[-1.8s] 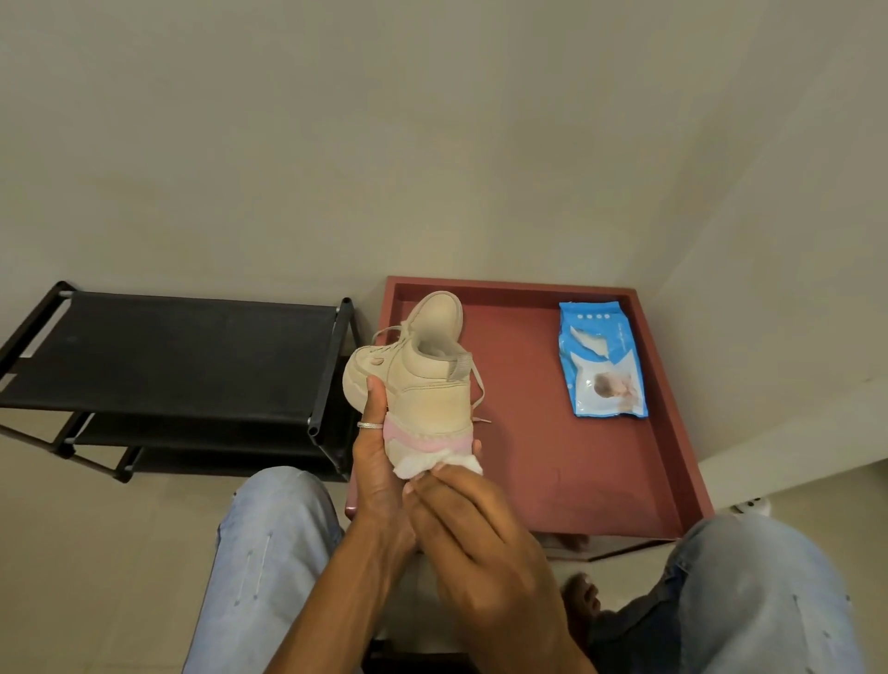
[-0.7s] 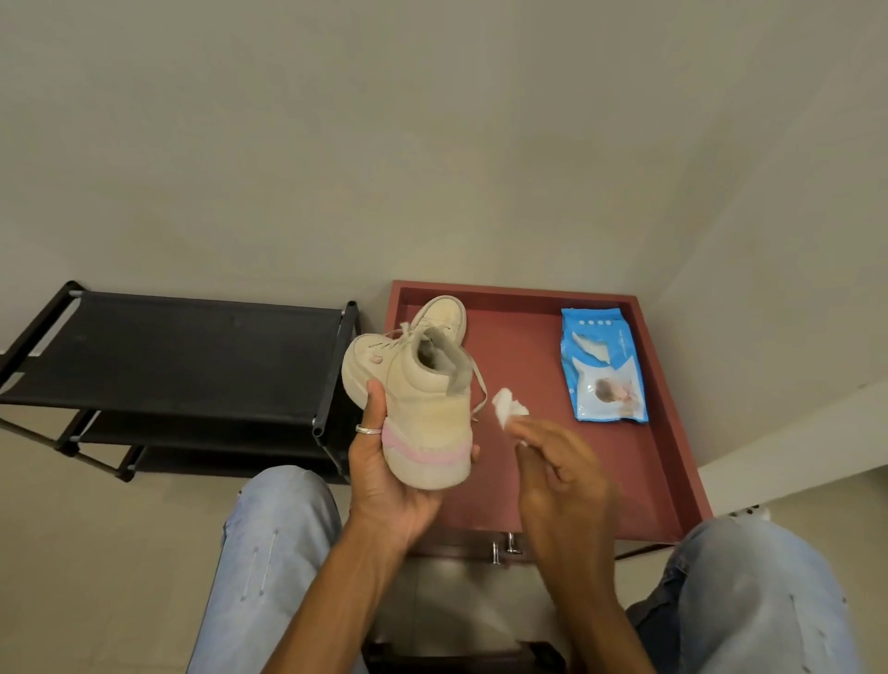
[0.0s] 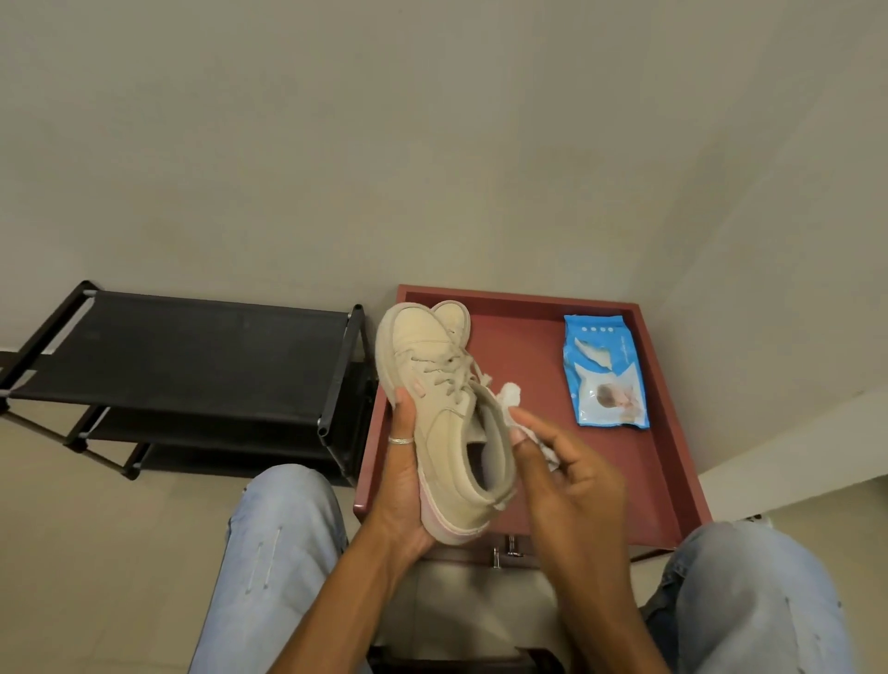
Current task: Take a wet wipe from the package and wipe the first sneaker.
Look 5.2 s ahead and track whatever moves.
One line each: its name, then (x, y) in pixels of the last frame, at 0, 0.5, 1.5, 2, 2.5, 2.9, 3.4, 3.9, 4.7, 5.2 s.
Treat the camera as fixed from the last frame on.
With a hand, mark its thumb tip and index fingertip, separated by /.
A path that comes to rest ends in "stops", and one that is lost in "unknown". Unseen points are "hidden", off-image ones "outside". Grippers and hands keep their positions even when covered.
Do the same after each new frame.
cream sneaker with pink heel stripe: (438, 414) (448, 416) (478, 480) (473, 482) (493, 494) (489, 494) (463, 494) (482, 442) (511, 415) (511, 419)
white wet wipe: (516, 414) (475, 447) (490, 347) (461, 351) (546, 342) (561, 401) (460, 372) (542, 332) (527, 315) (558, 328)
left hand: (420, 390)/(468, 390) (444, 409)/(495, 415) (455, 403)/(506, 413) (450, 414)/(492, 418) (481, 425)/(528, 450) (470, 415)/(520, 427) (466, 428)/(500, 425) (467, 385)/(490, 383) (517, 359)/(524, 398) (510, 371)/(504, 431)
right hand: (514, 433)/(512, 406) (488, 494)/(454, 475) (495, 394)/(474, 365) (483, 413)/(456, 371) (584, 368)/(563, 336) (576, 414)/(568, 379) (484, 434)/(452, 400) (568, 349)/(547, 350) (533, 371)/(522, 329) (580, 351)/(563, 319)

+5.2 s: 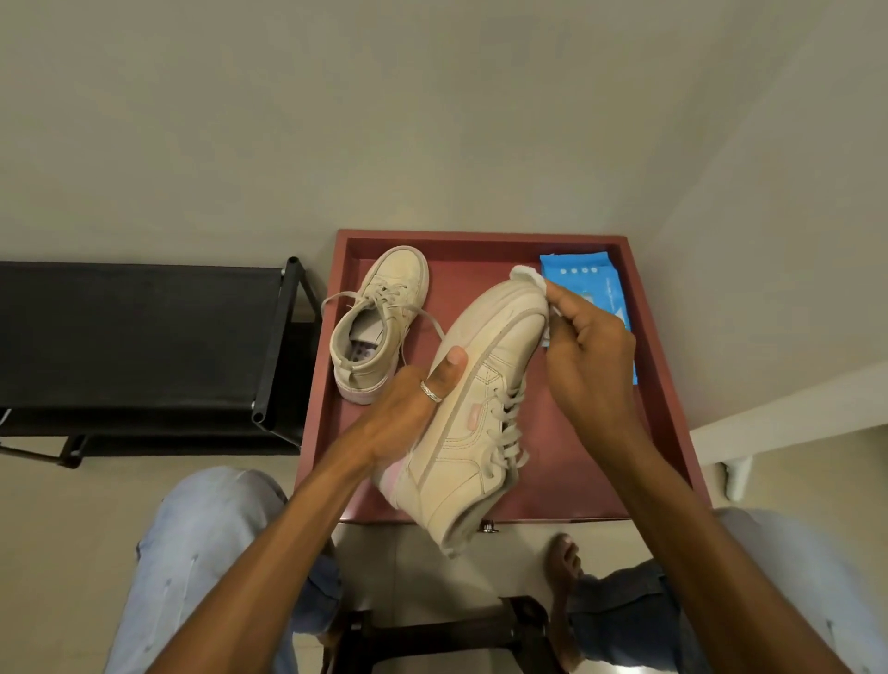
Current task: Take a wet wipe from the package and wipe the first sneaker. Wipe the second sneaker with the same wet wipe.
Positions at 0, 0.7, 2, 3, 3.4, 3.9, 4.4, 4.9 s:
cream sneaker with pink heel stripe: (469, 413) (447, 357) (508, 332) (498, 345) stops
cream sneaker with pink heel stripe: (379, 322) (379, 322) (379, 322) (381, 312) (381, 318) (382, 355) (384, 497) (379, 517)
white wet wipe: (530, 281) (536, 372) hidden (499, 329) (402, 372) (432, 398) (496, 461) (450, 560)
left hand: (467, 345)/(469, 411) (402, 294)/(458, 312) (527, 367)/(509, 328) (380, 377)/(366, 325) (365, 377)/(356, 348) (356, 390)/(351, 361) (302, 502)/(304, 500) (323, 516)/(327, 511)
right hand: (559, 310)/(536, 269) (562, 348)/(527, 362) (543, 349)/(552, 366) (491, 328)/(487, 324) (401, 382)/(389, 349) (435, 400)/(430, 410) (483, 467)/(480, 454) (439, 525)/(444, 543)

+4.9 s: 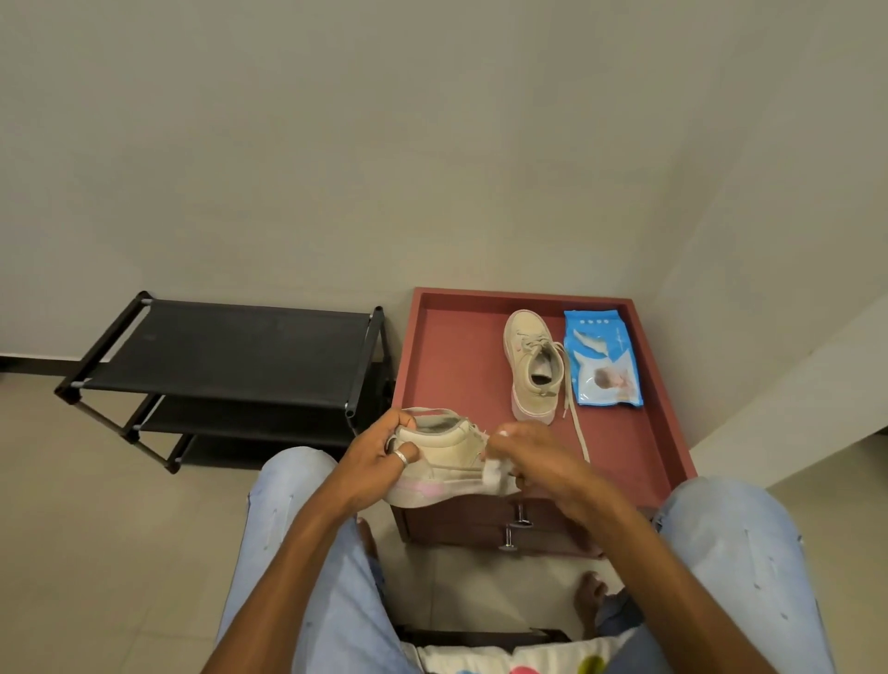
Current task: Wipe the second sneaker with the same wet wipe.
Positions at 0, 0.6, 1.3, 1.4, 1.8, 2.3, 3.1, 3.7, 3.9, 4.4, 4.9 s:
cream sneaker with pink heel stripe: (447, 460) (458, 458) (459, 459) (459, 458) (454, 459) (457, 451) (455, 453) (461, 450) (454, 453) (464, 449) (463, 447)
white wet wipe: (498, 474) (480, 324) (479, 314) (465, 344) (494, 384) (502, 419) (459, 414) (414, 426) (465, 413) (435, 412) (438, 435)
left hand: (412, 449)/(418, 440) (418, 448)/(431, 430) (417, 445)/(429, 414) (417, 446)/(430, 414) (440, 439)/(431, 414) (390, 389)/(440, 415) (379, 393)/(433, 425) (379, 390)/(431, 424) (378, 392)/(438, 423) (377, 388)/(436, 423) (360, 389)/(428, 419)
right hand: (491, 451)/(494, 462) (483, 294)/(469, 314) (484, 304)/(486, 288) (463, 321)/(478, 314) (503, 366)/(494, 382) (515, 428)/(497, 409) (459, 462)/(438, 416) (435, 493)/(401, 431) (494, 456)/(473, 409) (446, 470)/(429, 418) (456, 495)/(415, 451)

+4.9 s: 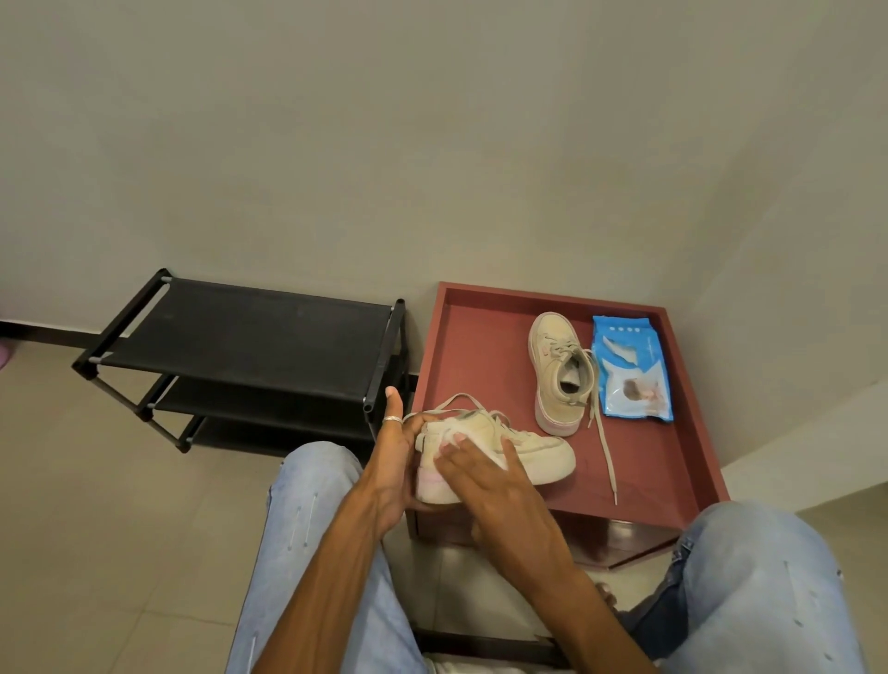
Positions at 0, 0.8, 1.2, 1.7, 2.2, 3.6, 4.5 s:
white wet wipe: (468, 441) (505, 426) (513, 430) (502, 431) (538, 433) (519, 456) (502, 440)
left hand: (389, 387)/(456, 422) (394, 386)/(459, 420) (407, 390)/(469, 423) (417, 389)/(473, 423) (418, 392)/(475, 423) (423, 393)/(474, 424) (429, 392)/(469, 426)
right hand: (483, 504)/(443, 455) (525, 485)/(500, 433) (533, 489)/(506, 430) (514, 487)/(492, 430) (558, 432)/(551, 408) (532, 467)/(513, 450) (518, 460)/(501, 442)

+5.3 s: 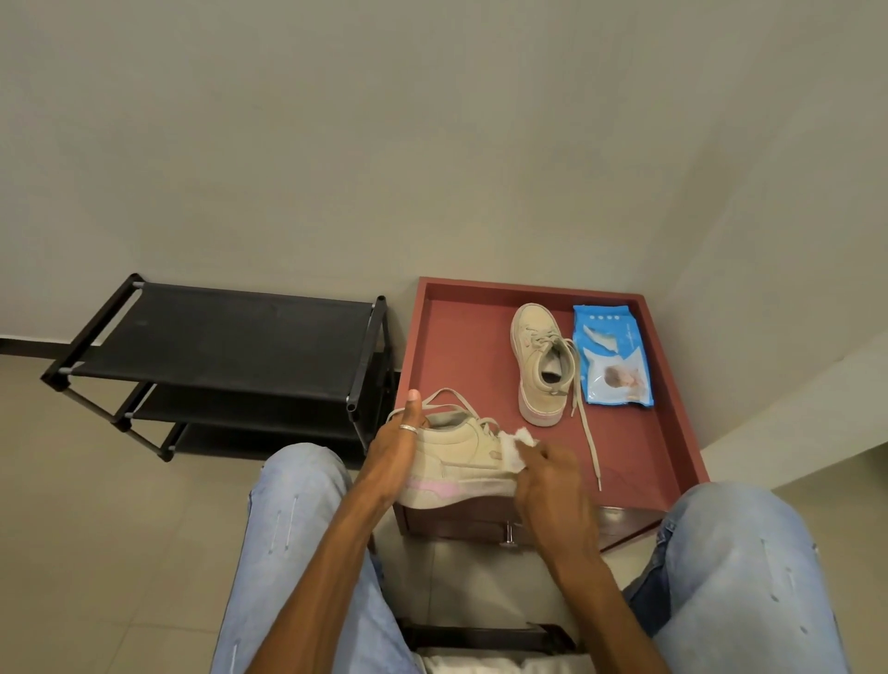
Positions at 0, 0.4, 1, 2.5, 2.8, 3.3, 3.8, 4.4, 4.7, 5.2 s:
cream sneaker with pink heel stripe: (465, 461) (467, 460) (471, 468) (469, 458) (469, 460) (467, 450) (477, 442) stops
white wet wipe: (515, 449) (492, 459) (509, 463) (519, 428) (526, 446) (509, 437) (432, 437) (415, 436) (420, 446) (417, 455)
left hand: (410, 388)/(449, 425) (411, 390)/(445, 421) (445, 413)/(448, 440) (435, 414)/(435, 439) (429, 412)/(431, 436) (414, 386)/(441, 413) (388, 378)/(438, 417) (391, 378)/(445, 420) (389, 377)/(436, 427) (380, 382)/(436, 414)
right hand: (532, 479)/(520, 461) (509, 482)/(495, 435) (529, 491)/(506, 452) (531, 445)/(507, 423) (536, 456)/(518, 457) (495, 475)/(496, 440) (412, 488)/(406, 454) (393, 492)/(392, 439) (434, 489)/(413, 443) (440, 496)/(416, 452)

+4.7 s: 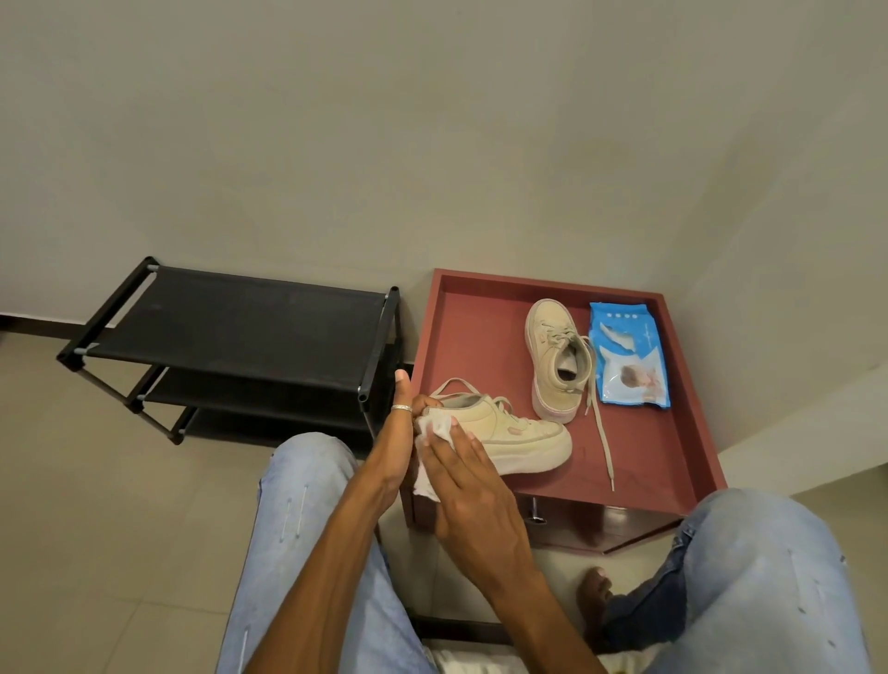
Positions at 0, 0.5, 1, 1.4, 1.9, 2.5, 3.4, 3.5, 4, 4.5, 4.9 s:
cream sneaker with pink heel stripe: (490, 438) (487, 435) (479, 437) (475, 436) (475, 436) (473, 439) (472, 439) (473, 439) (474, 440) (478, 441) (483, 442)
white wet wipe: (433, 439) (430, 448) (485, 443) (510, 448) (475, 443) (521, 422) (484, 423) (499, 429) (495, 423) (556, 412) (560, 424)
left hand: (404, 368)/(449, 421) (394, 374)/(449, 407) (396, 373)/(453, 405) (390, 369)/(449, 405) (395, 374)/(448, 407) (398, 373)/(448, 406) (400, 369)/(445, 408) (401, 371)/(445, 407) (405, 371)/(446, 405) (418, 381)/(447, 403) (424, 384)/(448, 402)
right hand: (446, 484)/(426, 436) (452, 491)/(428, 446) (501, 483)/(486, 427) (540, 488)/(522, 429) (488, 463)/(479, 445) (529, 451)/(519, 432) (489, 453)/(482, 440) (508, 458)/(499, 440) (499, 454)/(490, 439) (559, 440)/(547, 423) (569, 432)/(556, 424)

